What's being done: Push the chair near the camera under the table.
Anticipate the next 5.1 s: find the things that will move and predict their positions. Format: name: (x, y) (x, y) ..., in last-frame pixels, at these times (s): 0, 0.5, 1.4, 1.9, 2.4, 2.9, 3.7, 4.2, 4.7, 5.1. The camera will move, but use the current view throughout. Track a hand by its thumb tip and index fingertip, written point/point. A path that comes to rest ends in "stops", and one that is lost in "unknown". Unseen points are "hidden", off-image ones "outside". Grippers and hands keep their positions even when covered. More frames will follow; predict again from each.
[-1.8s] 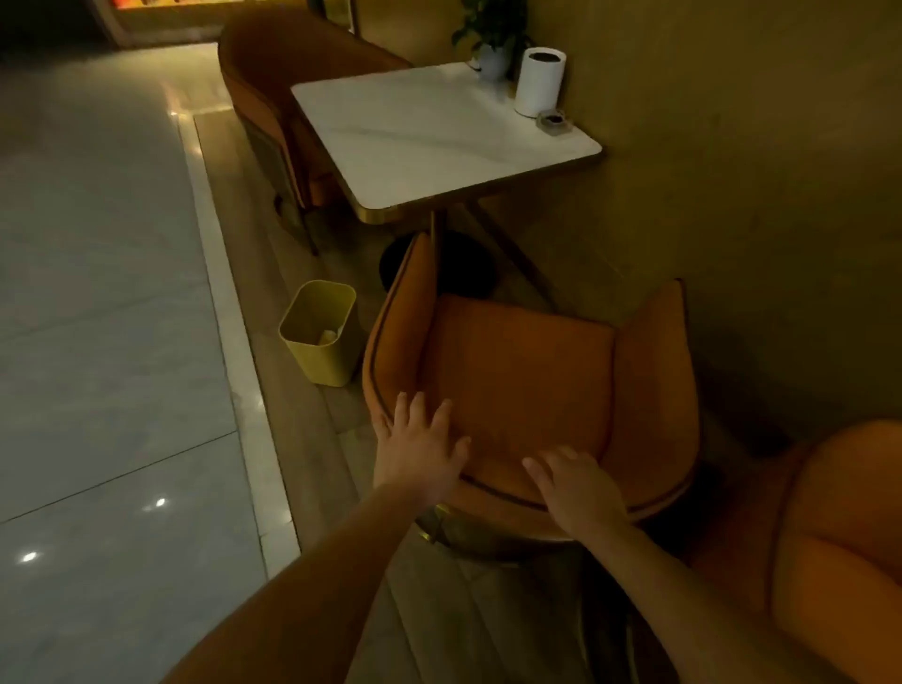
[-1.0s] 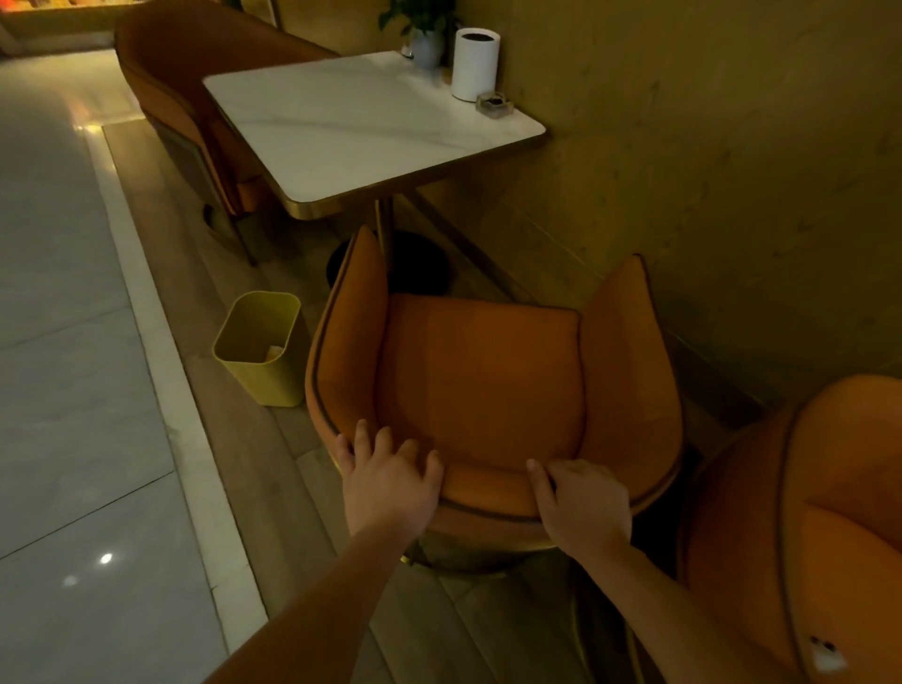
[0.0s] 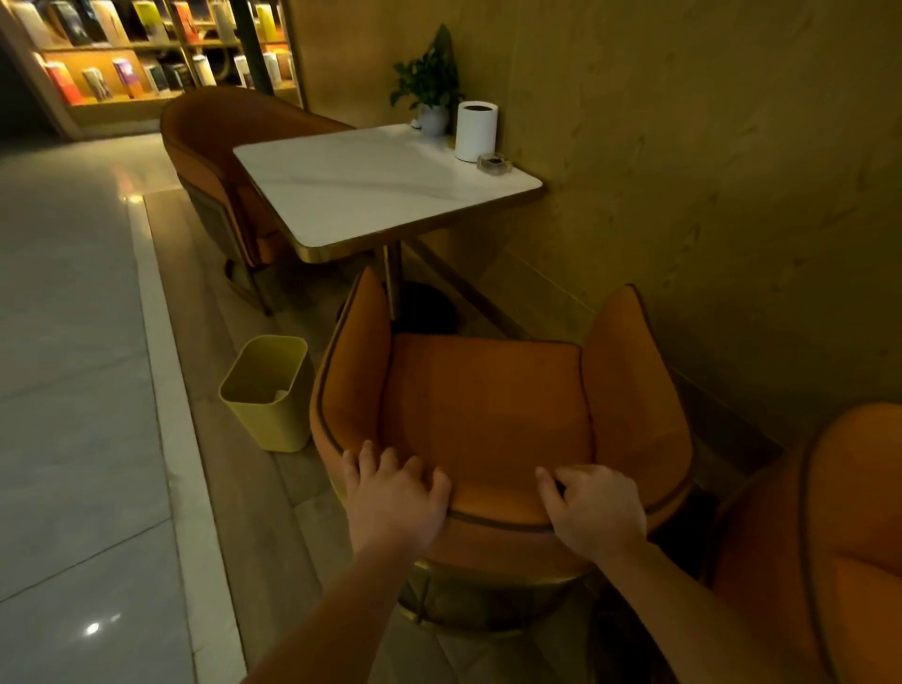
orange leather armchair: (489, 430) (497, 409) (504, 375) (505, 372) (509, 361) (511, 355) (508, 348) (503, 346) (502, 344) (510, 344)
left hand: (439, 463)/(429, 469) (483, 433)/(461, 446) (518, 378)/(495, 390) (530, 370)/(505, 383) (558, 356)/(523, 374) (589, 346)/(544, 366) (602, 332)/(566, 334) (600, 326)/(567, 326) (587, 326)/(576, 337) (568, 319)/(534, 310)
right hand: (538, 466)/(567, 511) (569, 425)/(595, 460) (589, 370)/(585, 384) (606, 362)/(604, 388) (620, 344)/(616, 365) (639, 323)/(632, 346) (628, 311)/(619, 326) (624, 305)/(627, 325) (604, 309)/(611, 322) (595, 303)/(597, 303)

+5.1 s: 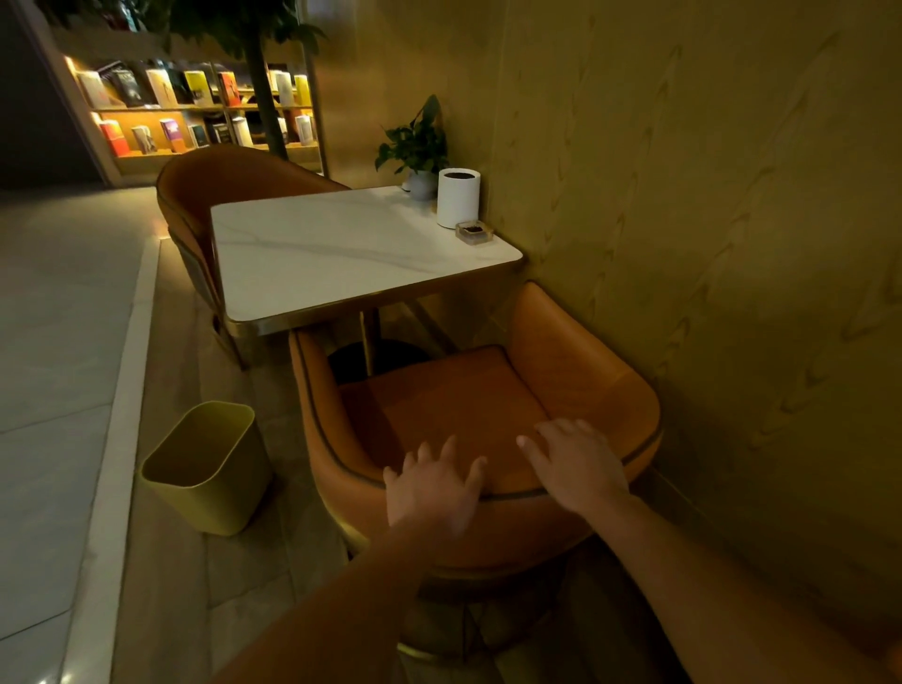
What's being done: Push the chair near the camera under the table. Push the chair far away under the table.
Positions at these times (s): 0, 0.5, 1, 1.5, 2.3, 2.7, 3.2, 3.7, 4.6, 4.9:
orange leather armchair: (223, 195) (223, 195) (223, 195) (223, 195) (223, 195) (223, 195) (223, 195) (223, 195) (239, 208) (243, 212)
left hand: (483, 454)/(451, 430) (434, 456)/(404, 402) (191, 417)/(184, 345) outside outside/(3, 166) outside (26, 148)/(40, 133) (88, 146)/(101, 136) (168, 151)/(183, 153) (180, 150)/(193, 159)
right hand: (522, 434)/(535, 426) (495, 416)/(508, 391) (299, 382)/(327, 334) (81, 293)/(136, 267) (60, 180)/(94, 174) (36, 164)/(68, 160) (76, 156)/(103, 155) (115, 157)/(135, 159) (165, 162)/(175, 174) (172, 167)/(176, 179)

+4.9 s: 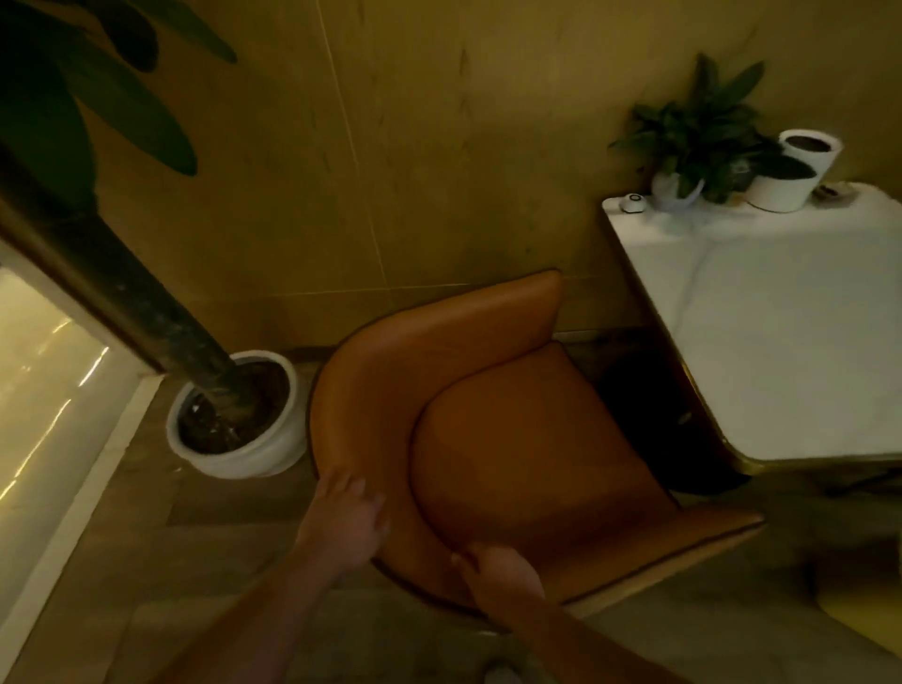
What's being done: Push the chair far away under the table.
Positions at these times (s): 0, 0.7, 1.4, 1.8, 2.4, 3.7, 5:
orange leather armchair: (493, 451) (480, 451) (485, 451) (485, 449) (492, 427) (501, 384) (500, 366)
left hand: (392, 514)/(384, 495) (372, 498)/(376, 482) (373, 490)/(389, 458) (372, 492)/(388, 459) (379, 424)/(398, 400) (409, 370)/(420, 355) (425, 333)/(432, 321)
right hand: (456, 554)/(465, 558) (416, 542)/(427, 561) (397, 525)/(406, 526) (401, 523)/(421, 510) (396, 457)/(390, 475) (422, 398)/(419, 420) (427, 355)/(423, 376)

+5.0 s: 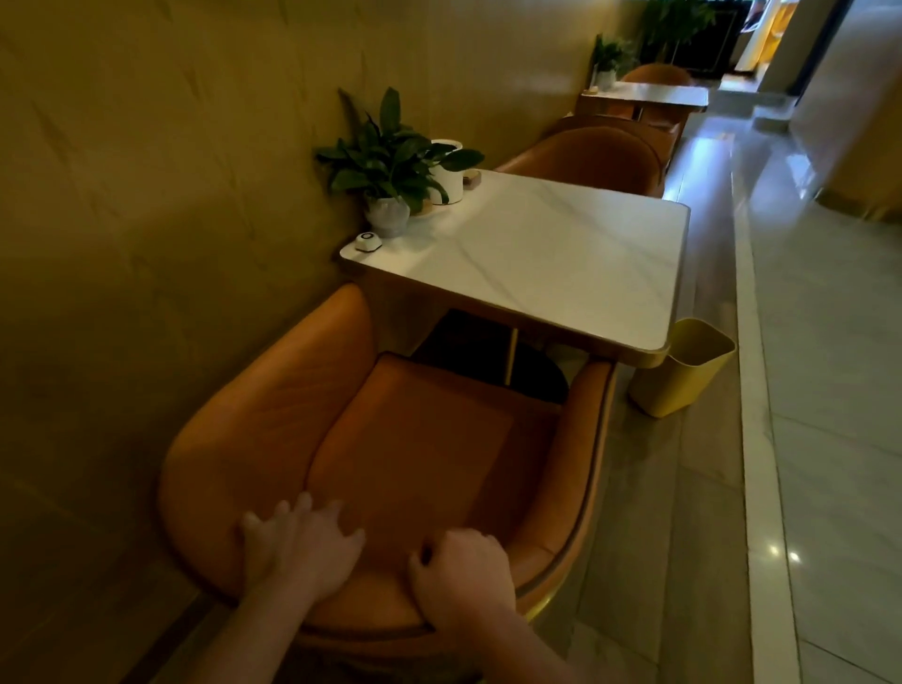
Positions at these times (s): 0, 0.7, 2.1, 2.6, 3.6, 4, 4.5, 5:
orange leather armchair: (409, 472) (408, 492) (413, 498) (415, 499) (399, 500) (409, 494) (403, 497) (404, 500)
left hand: (366, 520)/(341, 499) (309, 488)/(302, 452) (228, 472)/(229, 453) (221, 466)/(222, 458) (202, 467)/(201, 465) (211, 469)/(207, 465) (201, 465)/(212, 453) (192, 463)/(211, 449)
right hand: (412, 542)/(429, 574) (459, 536)/(484, 505) (474, 559)/(531, 518) (470, 554)/(521, 509) (456, 546)/(476, 525) (439, 536)/(483, 509) (444, 554)/(484, 511) (440, 549)/(485, 512)

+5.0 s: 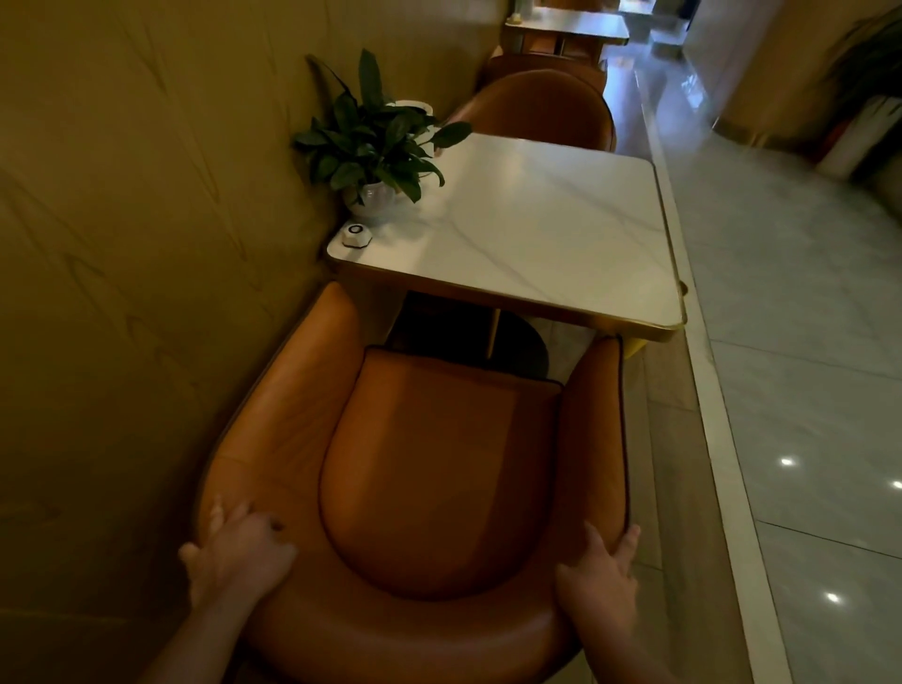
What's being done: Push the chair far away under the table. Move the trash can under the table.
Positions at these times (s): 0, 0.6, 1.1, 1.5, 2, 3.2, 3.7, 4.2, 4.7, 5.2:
orange leather armchair: (430, 489) (422, 488) (421, 491) (423, 489) (545, 178) stops
left hand: (281, 543)/(286, 518) (267, 537)/(272, 520) (293, 541)/(280, 514) (327, 520)/(303, 492) (418, 467)/(387, 416) (686, 259)/(647, 227) (720, 186)/(686, 161) (757, 152)/(725, 138) (713, 141)/(685, 135) (689, 135)/(668, 136)
right hand: (563, 565)/(588, 518) (557, 572)/(579, 527) (552, 568)/(574, 530) (529, 549)/(555, 507) (577, 500)/(597, 451) (762, 253)/(755, 224) (767, 179)/(756, 161) (798, 148)/(781, 139) (747, 131)/(729, 126) (688, 117)/(669, 117)

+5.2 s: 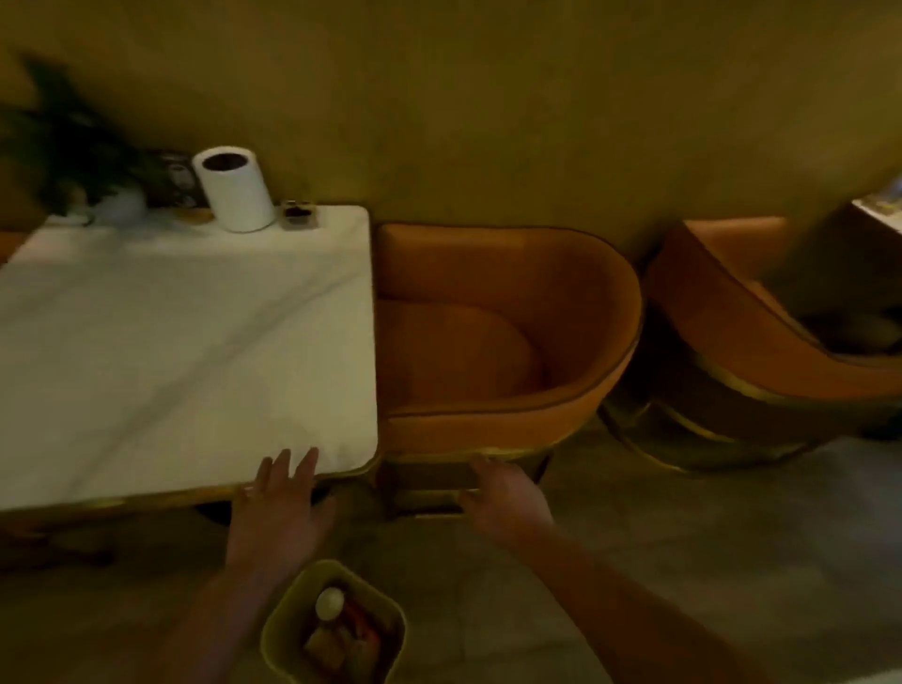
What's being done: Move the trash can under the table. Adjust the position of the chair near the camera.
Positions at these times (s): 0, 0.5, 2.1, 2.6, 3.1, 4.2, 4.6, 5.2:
left hand: (338, 492)/(311, 445) (415, 444)/(378, 417) (583, 335)/(554, 353) unknown
right hand: (458, 490)/(466, 456) (504, 401)/(496, 378) (597, 264)/(582, 259) unknown

